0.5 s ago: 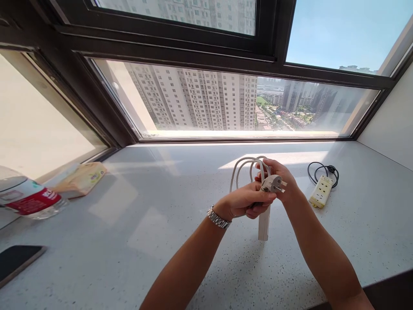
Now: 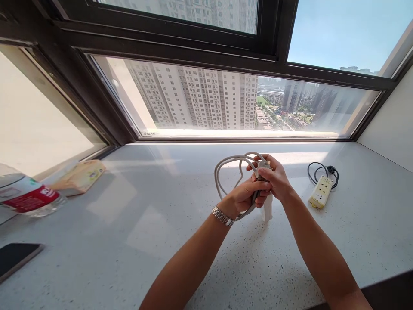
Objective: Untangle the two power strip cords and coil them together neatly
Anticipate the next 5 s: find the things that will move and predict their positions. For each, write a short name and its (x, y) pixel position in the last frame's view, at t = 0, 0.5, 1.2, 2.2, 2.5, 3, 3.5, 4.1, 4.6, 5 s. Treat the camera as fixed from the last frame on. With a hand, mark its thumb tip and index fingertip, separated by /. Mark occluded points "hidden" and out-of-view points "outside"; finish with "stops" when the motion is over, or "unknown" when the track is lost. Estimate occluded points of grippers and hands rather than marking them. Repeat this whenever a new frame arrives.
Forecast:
white power strip with grey cord: (267, 203) (283, 179) (298, 154) (312, 182) (312, 182) (309, 183) (302, 166) (292, 175) stops
yellowed power strip with black cord: (321, 192) (321, 192) (321, 192) (321, 192) (321, 192) (321, 192) (321, 192) (336, 204) hidden hidden
left hand: (273, 184)/(262, 185) (248, 157)/(249, 159) (270, 185)/(269, 188) (262, 178)/(261, 183) (259, 174)/(258, 179) (262, 177)/(260, 183) (261, 178)/(260, 182) (262, 183)/(260, 190) (235, 199)/(224, 209) (237, 200)/(223, 208)
right hand: (255, 168)/(256, 160) (298, 146)/(303, 146) (286, 150)/(282, 144) (279, 169)/(285, 162) (317, 173)/(324, 170) (312, 188)/(316, 180) (305, 168)/(310, 165) (324, 180)/(335, 179) unknown

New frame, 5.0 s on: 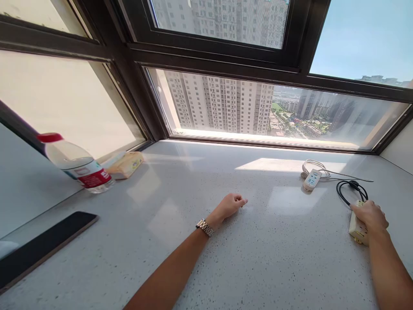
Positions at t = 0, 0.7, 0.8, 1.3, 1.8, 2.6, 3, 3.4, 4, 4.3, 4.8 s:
white power strip with grey cord: (312, 180) (312, 180) (312, 180) (312, 180) (312, 180) (312, 180) (312, 180) (312, 180) (312, 180) (312, 180) (297, 184)
yellowed power strip with black cord: hidden (384, 236) (384, 236) (377, 228) (370, 222) (367, 217) (372, 221) (396, 234) (396, 247) (396, 262) (390, 258)
left hand: (252, 201)/(238, 206) (251, 200)/(240, 207) (251, 201)/(240, 207) (251, 200)/(241, 207) (250, 200)/(240, 206) (250, 200)/(241, 206) (251, 200)/(241, 206) (251, 200)/(241, 206) (270, 189)/(271, 196) (253, 158)/(253, 170) (276, 166)/(273, 174)

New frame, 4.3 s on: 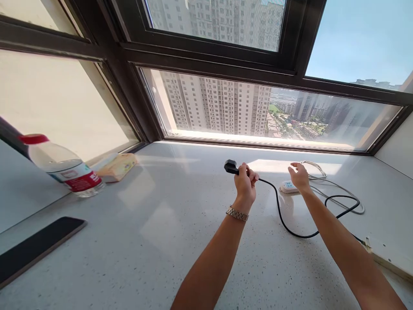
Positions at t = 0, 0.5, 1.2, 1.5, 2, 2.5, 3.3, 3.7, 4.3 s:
white power strip with grey cord: (291, 187) (294, 186) (286, 187) (285, 187) (307, 194) (319, 202) (303, 193) (299, 193) (306, 196)
yellowed power strip with black cord: (389, 262) (383, 258) (372, 251) (375, 254) (385, 258) (384, 260) (330, 172) (313, 166) (319, 169)
left hand: (248, 160)/(249, 172) (272, 168)/(270, 176) (252, 152)/(246, 168) (191, 138)/(184, 164) unknown
right hand: (289, 168)/(289, 168) (300, 170)/(303, 170) (246, 178)/(250, 163) (246, 217)/(249, 222) (293, 225)/(301, 233) (342, 247)/(343, 241) (335, 180)/(341, 189) (322, 216)/(317, 185) (260, 214)/(267, 218)

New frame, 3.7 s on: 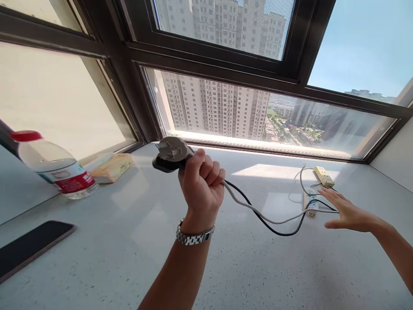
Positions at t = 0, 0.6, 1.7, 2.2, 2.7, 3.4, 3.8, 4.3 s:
white power strip with grey cord: (310, 203) (310, 204) (345, 198) (350, 203) (350, 201) (353, 205) (353, 205) (344, 195)
yellowed power strip with black cord: (324, 177) (323, 177) (334, 181) (364, 198) (388, 219) (382, 219) (381, 220) (379, 222)
left hand: (209, 149)/(196, 174) (192, 146)/(180, 170) (199, 148)/(189, 172) (60, 155)/(88, 186) (135, 146)/(135, 170) (185, 139)/(193, 147) (177, 151)/(163, 150) (236, 166)/(229, 160)
right hand: (323, 224)/(317, 192) (260, 221)/(267, 224) (344, 203)/(351, 204) (368, 208)/(363, 213) (340, 212)/(341, 203) (244, 222)/(247, 229) (276, 208)/(289, 206) (302, 215)/(304, 212)

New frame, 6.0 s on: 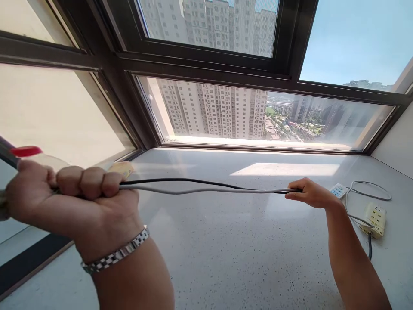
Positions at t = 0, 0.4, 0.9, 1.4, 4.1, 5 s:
white power strip with grey cord: (337, 192) (341, 190) (337, 191) (334, 192) (324, 192) (326, 190)
yellowed power strip with black cord: (374, 220) (373, 218) (372, 215) (367, 217) hidden (299, 244)
left hand: (71, 156)/(66, 192) (229, 169)/(214, 171) (296, 215)/(285, 199) (294, 211)/(287, 200) (216, 159)/(204, 167) (285, 198)/(269, 195)
right hand: (283, 195)/(295, 201) (301, 199)/(321, 213) (280, 178)/(283, 196) (304, 175)/(282, 178) (269, 259)/(305, 255) (283, 190)/(291, 209)

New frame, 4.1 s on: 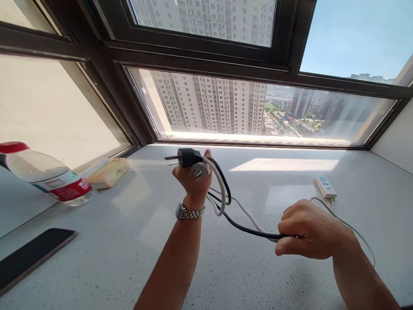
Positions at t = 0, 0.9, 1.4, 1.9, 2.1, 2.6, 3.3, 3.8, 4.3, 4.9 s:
white power strip with grey cord: (325, 187) (327, 185) (328, 185) (327, 185) (325, 186) (324, 185) (318, 180) (304, 173) (299, 173) (298, 179)
yellowed power strip with black cord: hidden (299, 240) (299, 235) (277, 225) (269, 202) (265, 206) (257, 196) (257, 204) (251, 217) (221, 223)
left hand: (214, 154)/(202, 163) (285, 194)/(269, 191) (299, 212)/(288, 196) (269, 176)/(269, 182) (257, 171)/(252, 174) unknown
right hand: (269, 255)/(305, 251) (283, 185)/(291, 205) (274, 195)/(283, 189) (281, 182)/(276, 183) (239, 236)/(245, 218) (258, 214)/(253, 211) (271, 209)/(269, 209) (260, 207)/(258, 220) (297, 180)/(304, 171) (298, 184)/(307, 178)

